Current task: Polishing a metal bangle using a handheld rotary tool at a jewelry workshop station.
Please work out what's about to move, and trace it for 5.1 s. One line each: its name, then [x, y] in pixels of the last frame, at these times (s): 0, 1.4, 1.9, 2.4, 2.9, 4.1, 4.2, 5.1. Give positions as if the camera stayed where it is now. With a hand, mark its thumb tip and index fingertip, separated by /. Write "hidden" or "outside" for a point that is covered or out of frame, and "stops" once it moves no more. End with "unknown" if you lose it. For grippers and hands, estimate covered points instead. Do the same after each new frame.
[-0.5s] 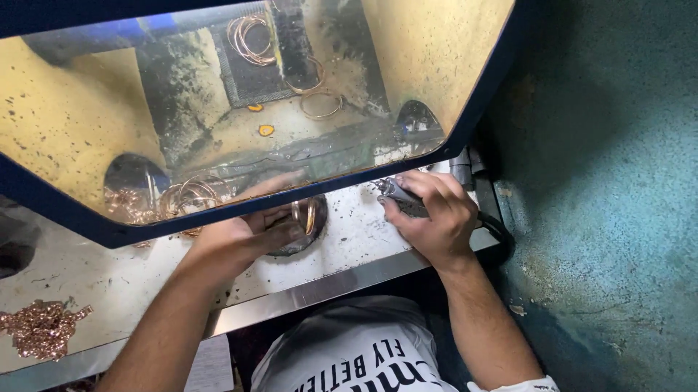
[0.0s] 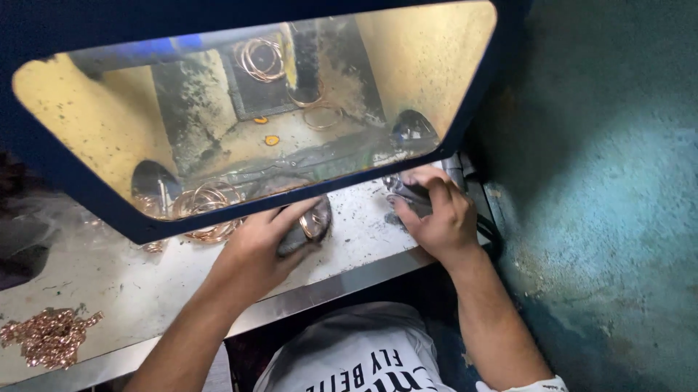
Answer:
rose-gold metal bangle: [310, 223] [321, 214] [322, 218] [318, 220] stops
grey handheld rotary tool: [412, 195] [395, 208] [369, 206] [363, 208] [361, 209] [363, 205] [363, 205] [366, 211]
left hand: [313, 251]/[317, 197] [324, 238]/[322, 194] [324, 234]/[322, 195] [323, 235]/[324, 197] [323, 237]/[322, 194] [322, 235]/[323, 196] [322, 235]/[325, 197] [323, 243]/[327, 206]
right hand: [390, 194]/[411, 182] [385, 210]/[393, 193] [348, 213]/[366, 198] [348, 211]/[359, 199] [347, 209]/[354, 197] [345, 207]/[357, 190] [344, 208]/[358, 193] [344, 222]/[359, 203]

